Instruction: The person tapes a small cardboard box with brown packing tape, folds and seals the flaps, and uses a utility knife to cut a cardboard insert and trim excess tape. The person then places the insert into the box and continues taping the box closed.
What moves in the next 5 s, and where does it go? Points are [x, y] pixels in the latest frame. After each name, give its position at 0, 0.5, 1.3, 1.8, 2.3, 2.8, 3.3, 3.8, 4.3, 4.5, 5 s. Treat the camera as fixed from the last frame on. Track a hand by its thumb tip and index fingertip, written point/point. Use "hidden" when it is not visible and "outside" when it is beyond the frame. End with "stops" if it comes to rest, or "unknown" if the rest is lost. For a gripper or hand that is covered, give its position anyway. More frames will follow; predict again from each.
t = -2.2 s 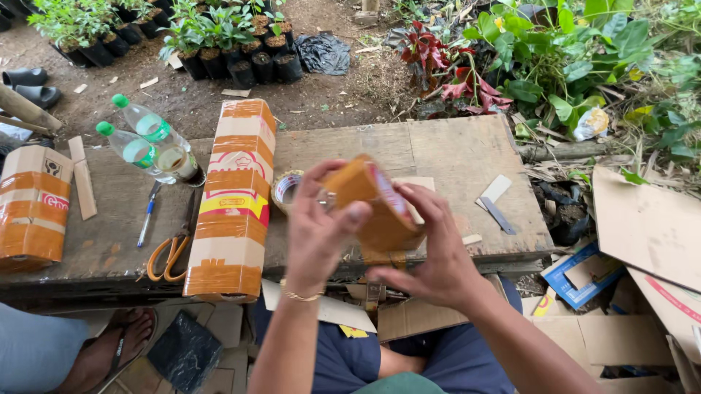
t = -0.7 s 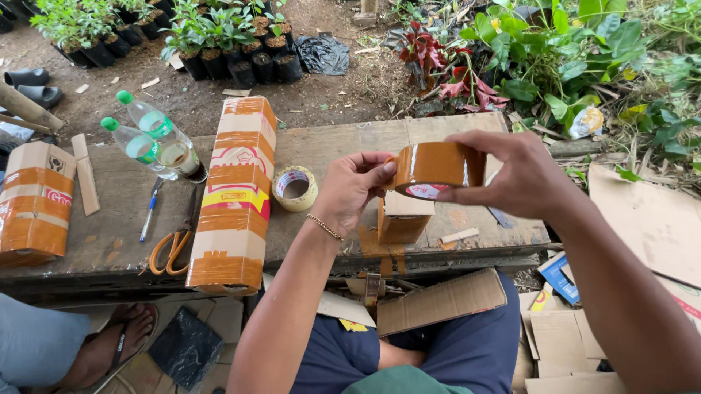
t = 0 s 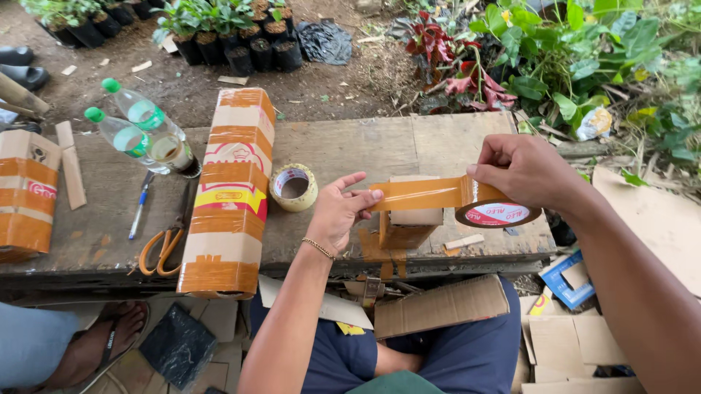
small taped cardboard box: [412, 219] [412, 219] [412, 219] [412, 219] [414, 212] [412, 206] [412, 206] [432, 211] [433, 209] [435, 209] [435, 202]
brown packing tape roll: [497, 202] [487, 202] [481, 199] [479, 200] [480, 202] [478, 200] [476, 201] [488, 206] [488, 202] [486, 199] [474, 205]
left hand: [378, 194]/[363, 174] [376, 198]/[360, 178] [375, 200]/[362, 184] [381, 200]/[372, 189] [383, 204]/[383, 201] [364, 179]/[358, 157] [384, 213]/[373, 168] [477, 228]/[447, 153] [468, 225]/[441, 158] stops
right hand: [473, 171]/[489, 174] [461, 175]/[475, 181] [460, 176]/[472, 181] [463, 176]/[474, 183] [460, 178]/[472, 183] [458, 176]/[469, 182] [459, 178]/[469, 181] [463, 178]/[473, 183] [462, 180]/[474, 186] [465, 180]/[475, 187] [459, 187]/[467, 204]

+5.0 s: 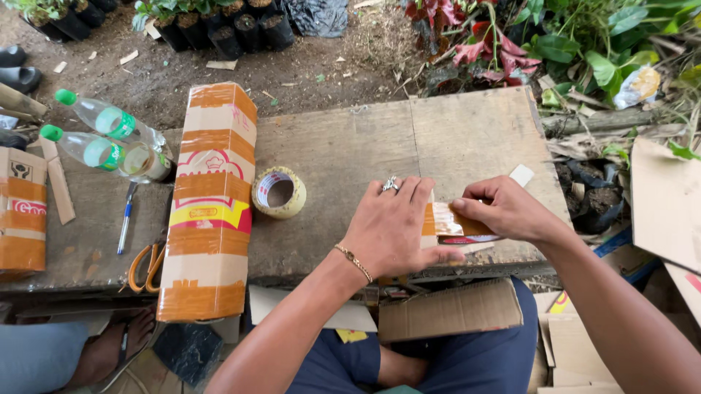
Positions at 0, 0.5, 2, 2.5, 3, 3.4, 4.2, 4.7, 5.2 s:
small taped cardboard box: [425, 224] [409, 211] [412, 212] [410, 217] [407, 201] [405, 199] [408, 206] stops
brown packing tape roll: [473, 223] [429, 261] [419, 269] [421, 280] [418, 272] [419, 273] [421, 268] [427, 287] [422, 286]
utility knife blade: [512, 242] [512, 242] [512, 242] [512, 242] [512, 242] [512, 242] [492, 232] hidden hidden
left hand: [457, 261]/[425, 183] [404, 239]/[448, 201] [395, 238]/[447, 208] [453, 199]/[430, 191] [470, 220]/[424, 194] [468, 224]/[425, 192] [419, 254]/[395, 239] [421, 258]/[413, 243] [414, 249]/[416, 241]
right hand: [454, 203]/[466, 221] [437, 250]/[428, 246] [424, 258]/[415, 258] [422, 264]/[413, 262] [414, 279]/[418, 275] [421, 278]/[426, 261] [504, 242]/[508, 228] [454, 254]/[434, 245] [457, 249]/[435, 239]

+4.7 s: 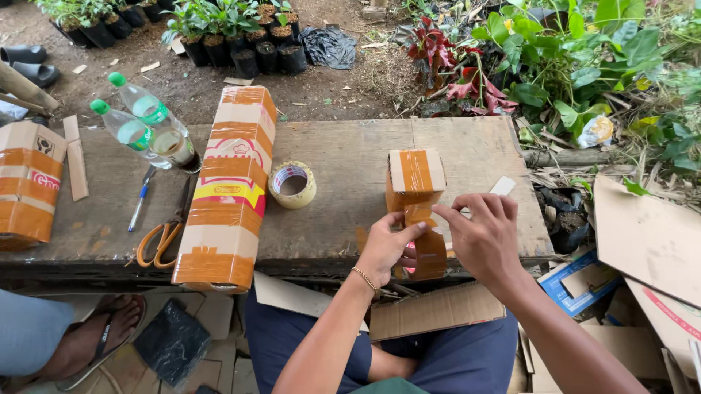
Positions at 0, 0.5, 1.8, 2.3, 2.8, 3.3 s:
brown packing tape roll: [425, 254] [421, 253] [395, 263] [406, 248] [432, 245] [470, 157]
left hand: [423, 225]/[414, 217] [416, 217]/[417, 215] [397, 239]/[399, 236] [389, 228]/[388, 218] [391, 219]/[393, 226] [380, 158]/[378, 172]
right hand: [452, 218]/[437, 208] [454, 217]/[436, 207] [398, 197]/[422, 155] [408, 296]/[430, 232] [448, 271]/[438, 224] [445, 140]/[463, 145]

